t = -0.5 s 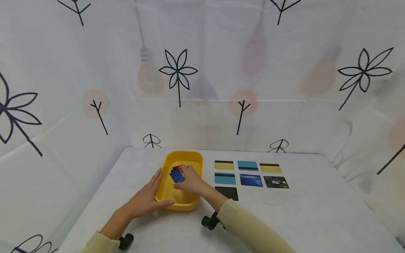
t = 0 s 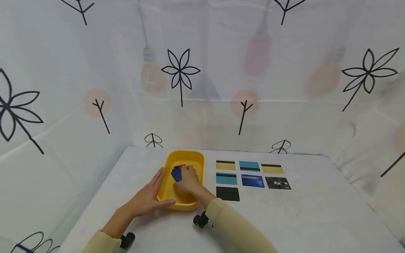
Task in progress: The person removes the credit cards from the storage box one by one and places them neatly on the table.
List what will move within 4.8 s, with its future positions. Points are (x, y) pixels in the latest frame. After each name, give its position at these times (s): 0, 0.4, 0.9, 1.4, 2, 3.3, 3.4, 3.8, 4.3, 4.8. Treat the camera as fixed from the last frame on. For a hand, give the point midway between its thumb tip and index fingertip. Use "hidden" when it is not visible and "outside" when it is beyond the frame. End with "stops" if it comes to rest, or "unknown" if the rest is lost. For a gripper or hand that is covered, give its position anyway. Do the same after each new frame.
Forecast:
blue card with silver stripe: (178, 175) (178, 175) (178, 175) (178, 173) (179, 170) (179, 170) (180, 170) (182, 175) (186, 178) (193, 183)
right hand: (183, 176) (186, 177) (187, 178) (189, 176) (189, 171) (190, 167) (190, 167) (194, 172) (198, 174) (205, 179)

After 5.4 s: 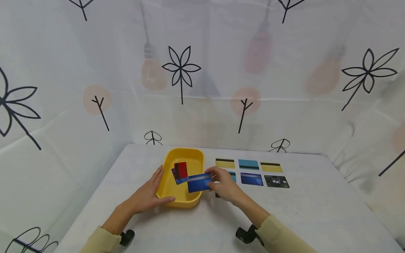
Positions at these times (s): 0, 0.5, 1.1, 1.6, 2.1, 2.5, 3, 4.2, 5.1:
blue card with silver stripe: (200, 183) (214, 181) (240, 184) (256, 188) stops
right hand: (212, 179) (226, 178) (252, 182) (268, 187) (268, 191) (267, 191) (267, 192) (266, 192) (241, 178)

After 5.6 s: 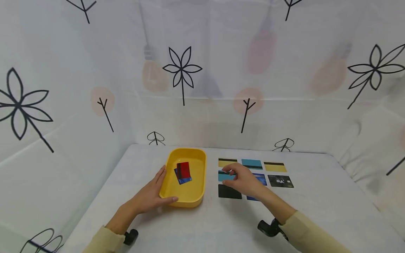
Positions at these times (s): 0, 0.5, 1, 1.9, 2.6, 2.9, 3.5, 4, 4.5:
red card with black stripe: (184, 170) (184, 170) (184, 170) (182, 169) (182, 169) (182, 167) (182, 164) stops
right hand: (228, 177) (215, 174) (202, 176) (188, 171) (191, 170) (191, 171) (193, 167) (193, 163) (193, 163)

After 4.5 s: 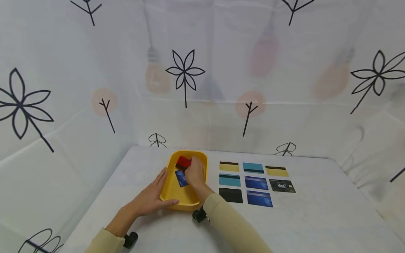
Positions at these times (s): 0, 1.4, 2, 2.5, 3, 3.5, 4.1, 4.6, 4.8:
red card with black stripe: (184, 164) (184, 170) (187, 175) (192, 177) (199, 178) (208, 179) (224, 181) (241, 186) (249, 187)
right hand: (194, 165) (195, 169) (198, 174) (203, 176) (211, 176) (220, 178) (236, 180) (253, 184) (261, 184)

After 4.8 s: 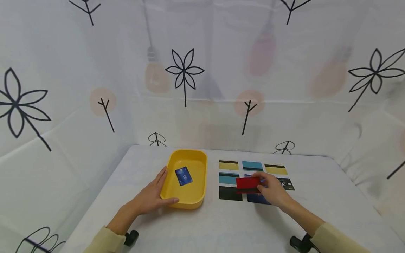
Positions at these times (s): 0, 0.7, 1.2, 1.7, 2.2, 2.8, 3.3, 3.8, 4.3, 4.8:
red card with black stripe: (249, 185) (281, 191) (287, 195) (287, 198) stops
right hand: (261, 183) (294, 187) (301, 192) (297, 195) (296, 196) (297, 198) (293, 192) (271, 183) (248, 176) (237, 174)

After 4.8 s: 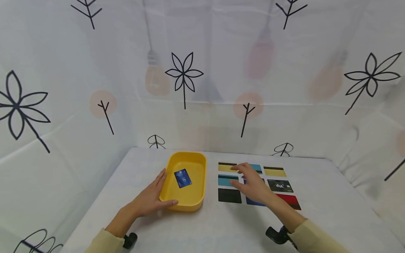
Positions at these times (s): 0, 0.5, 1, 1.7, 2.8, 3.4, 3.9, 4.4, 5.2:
blue VIP card: (183, 178) (183, 178) (183, 178) (183, 178) (181, 176) (180, 176) (182, 175) (182, 175) (182, 169)
right hand: (236, 176) (222, 178) (208, 177) (188, 179) (189, 182) (191, 180) (191, 175) (193, 174) (192, 166)

